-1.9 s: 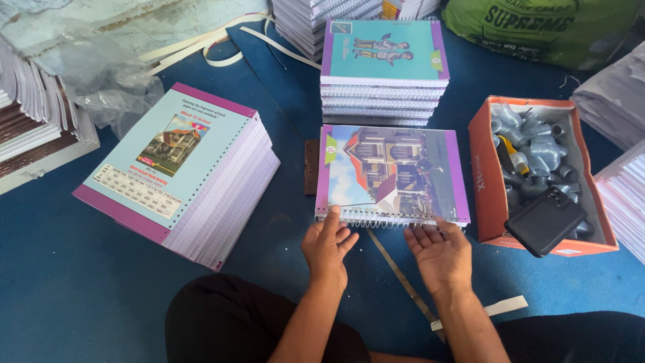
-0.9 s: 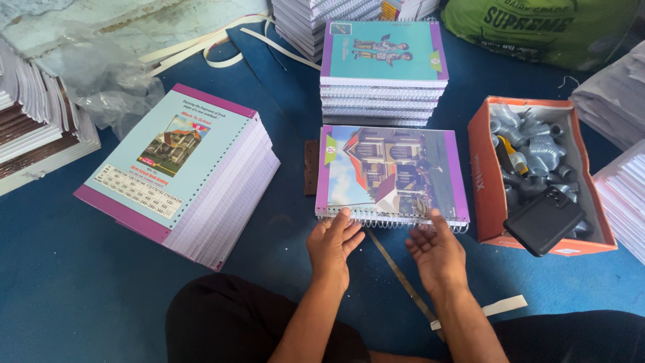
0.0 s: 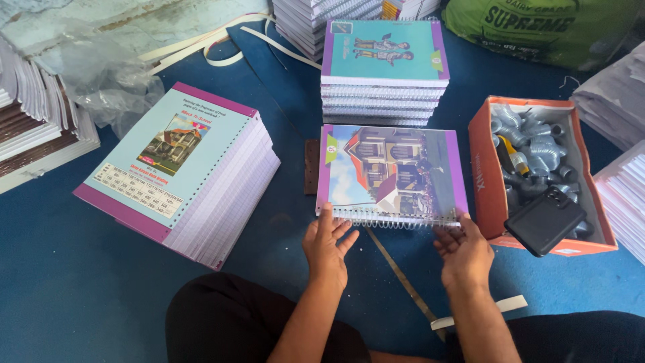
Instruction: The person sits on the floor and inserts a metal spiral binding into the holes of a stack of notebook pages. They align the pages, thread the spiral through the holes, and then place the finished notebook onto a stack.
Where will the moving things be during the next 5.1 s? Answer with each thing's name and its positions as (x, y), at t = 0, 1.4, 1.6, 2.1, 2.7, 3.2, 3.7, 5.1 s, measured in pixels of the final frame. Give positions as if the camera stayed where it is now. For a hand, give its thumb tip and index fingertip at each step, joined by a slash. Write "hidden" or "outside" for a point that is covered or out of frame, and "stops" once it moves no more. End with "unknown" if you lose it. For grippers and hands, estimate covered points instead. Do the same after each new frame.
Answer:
purple spiral notebook with house cover: (391, 174) (392, 175) (393, 176) (393, 175) (393, 175) (392, 175) (394, 182) (394, 217)
left hand: (327, 206)/(336, 215) (337, 210)/(326, 210) (340, 211)/(339, 213) (333, 207)/(339, 213) (339, 211)/(344, 208) (310, 198)/(319, 201) (312, 211)/(319, 189) (329, 213)/(318, 192)
right hand: (467, 216)/(453, 213) (449, 219)/(440, 220) (451, 209)/(439, 225) (462, 213)/(445, 224) (467, 210)/(447, 229) (476, 205)/(450, 219) (496, 216)/(475, 193) (464, 221)/(467, 200)

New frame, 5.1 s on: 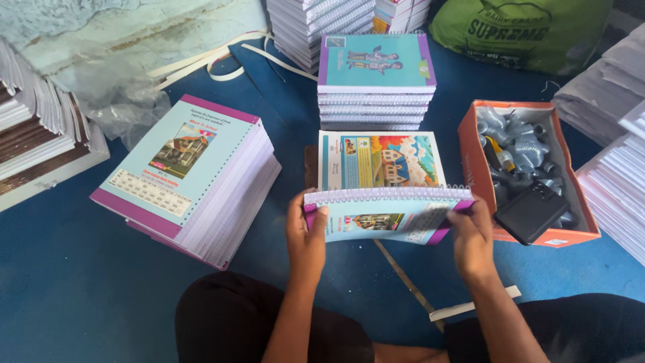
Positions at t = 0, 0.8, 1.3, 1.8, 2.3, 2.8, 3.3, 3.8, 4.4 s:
left hand: (325, 210)/(314, 191) (370, 214)/(364, 195) (462, 202)/(477, 173) (476, 205)/(455, 194) (462, 206)/(461, 189) (462, 202)/(457, 192) (465, 205)/(466, 186) (465, 203)/(469, 190) (467, 203)/(466, 193)
right hand: (454, 214)/(455, 194) (432, 216)/(441, 199) (436, 221)/(441, 197) (433, 219)/(437, 203) (433, 219)/(439, 198) (479, 204)/(471, 195) (476, 201)/(468, 197) (477, 204)/(470, 204) (476, 201)/(467, 202)

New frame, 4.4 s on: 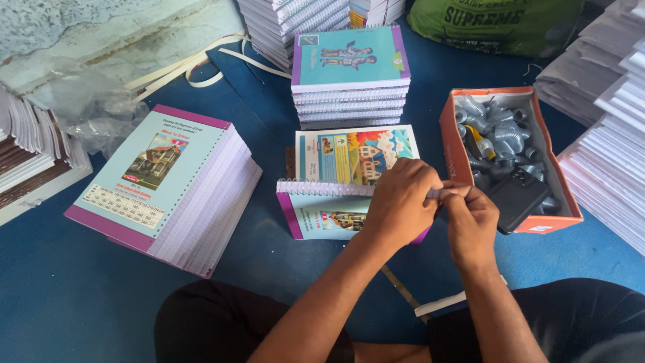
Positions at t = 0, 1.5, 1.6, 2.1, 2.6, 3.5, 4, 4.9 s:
purple spiral notebook with house cover: (355, 209) (358, 209) (357, 210) (360, 210) (369, 213) (391, 212) (407, 234) (352, 210)
left hand: (436, 197)/(433, 188) (438, 197)/(435, 185) (439, 199)/(435, 187) (382, 197)/(385, 182) (381, 197)/(385, 158) (375, 130)/(376, 124) (356, 205)/(373, 186) (335, 207)/(327, 191)
right hand: (447, 194)/(439, 197) (447, 186)/(442, 186) (449, 188)/(450, 179) (426, 211)/(423, 197) (432, 194)/(453, 178) (407, 208)/(384, 210) (410, 225)/(372, 228) (418, 206)/(412, 192)

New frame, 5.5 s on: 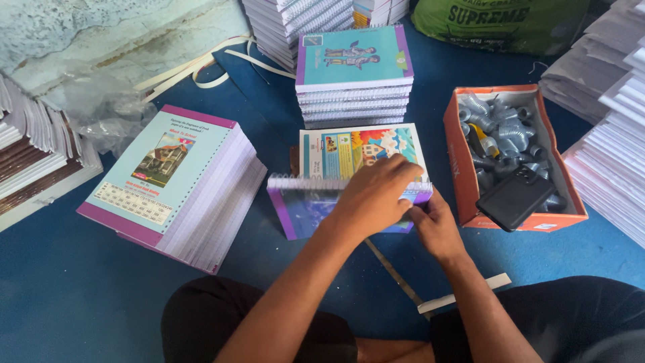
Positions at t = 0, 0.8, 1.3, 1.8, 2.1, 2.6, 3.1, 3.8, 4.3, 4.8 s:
left hand: (409, 201)/(417, 174) (422, 186)/(426, 173) (424, 188)/(430, 174) (422, 189)/(428, 176) (424, 187)/(426, 180) (423, 194)/(430, 181) (423, 184)/(425, 175) (423, 190)/(425, 176) (421, 192)/(418, 181) (320, 202)/(326, 161)
right hand: (411, 210)/(406, 191) (433, 193)/(427, 189) (436, 190)/(430, 189) (436, 190)/(431, 190) (437, 188)/(432, 189) (446, 184)/(436, 183) (443, 181)/(433, 182) (438, 181)/(433, 186) (433, 182)/(430, 181) (415, 208)/(413, 188)

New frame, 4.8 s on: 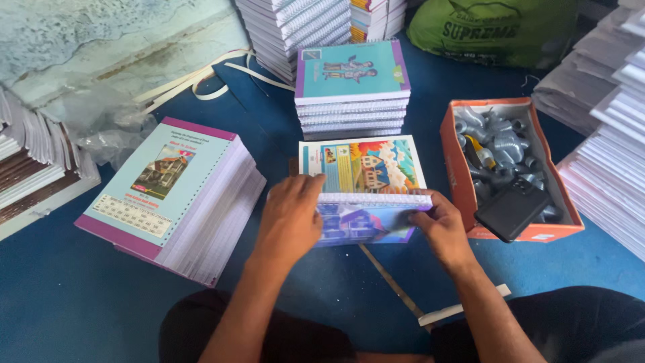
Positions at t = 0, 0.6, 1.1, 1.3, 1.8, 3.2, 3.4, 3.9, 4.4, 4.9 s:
purple spiral notebook with house cover: (353, 217) (351, 222) (367, 219) (367, 219) (364, 220) (345, 166) (347, 160) (347, 178) (348, 199) (345, 202)
left hand: (318, 213)/(324, 173) (300, 223)/(293, 210) (312, 226)/(302, 205) (313, 227)/(303, 206) (314, 229)/(307, 206) (281, 214)/(320, 232) (260, 214)/(315, 209) (298, 218)/(299, 196) (305, 221)/(301, 202) (299, 220)/(298, 208)
right hand: (412, 219)/(410, 199) (418, 218)/(410, 206) (428, 224)/(421, 204) (425, 222)/(420, 201) (362, 221)/(371, 153) (378, 156)/(377, 137) (381, 148)/(374, 130) (378, 178)/(380, 165) (406, 192)/(396, 199) (469, 171)/(429, 192)

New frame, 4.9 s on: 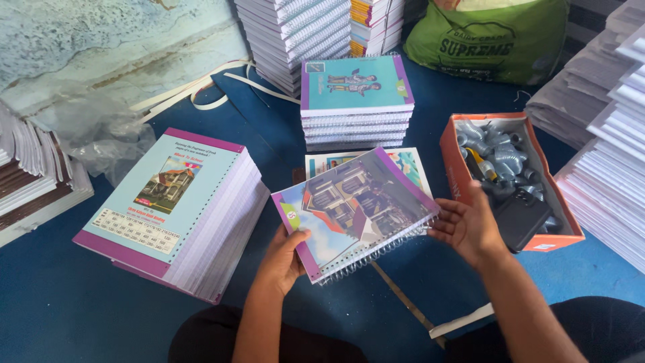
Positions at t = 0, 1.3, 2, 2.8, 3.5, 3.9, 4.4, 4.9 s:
purple spiral notebook with house cover: (356, 213) (367, 84) (360, 70) (357, 79) (358, 72) stops
left hand: (307, 231)/(305, 218) (303, 100)/(306, 97) (311, 83)/(312, 84) (309, 96)/(308, 99) (296, 76)/(285, 83) (314, 149)/(308, 140) (342, 199)/(332, 183) (337, 198)/(326, 178)
right hand: (476, 182)/(434, 202) (437, 105)/(433, 104) (411, 84)/(412, 88) (407, 93)/(406, 99) (410, 76)/(411, 86) (429, 117)/(428, 131) (418, 195)/(418, 182) (416, 193)/(418, 183)

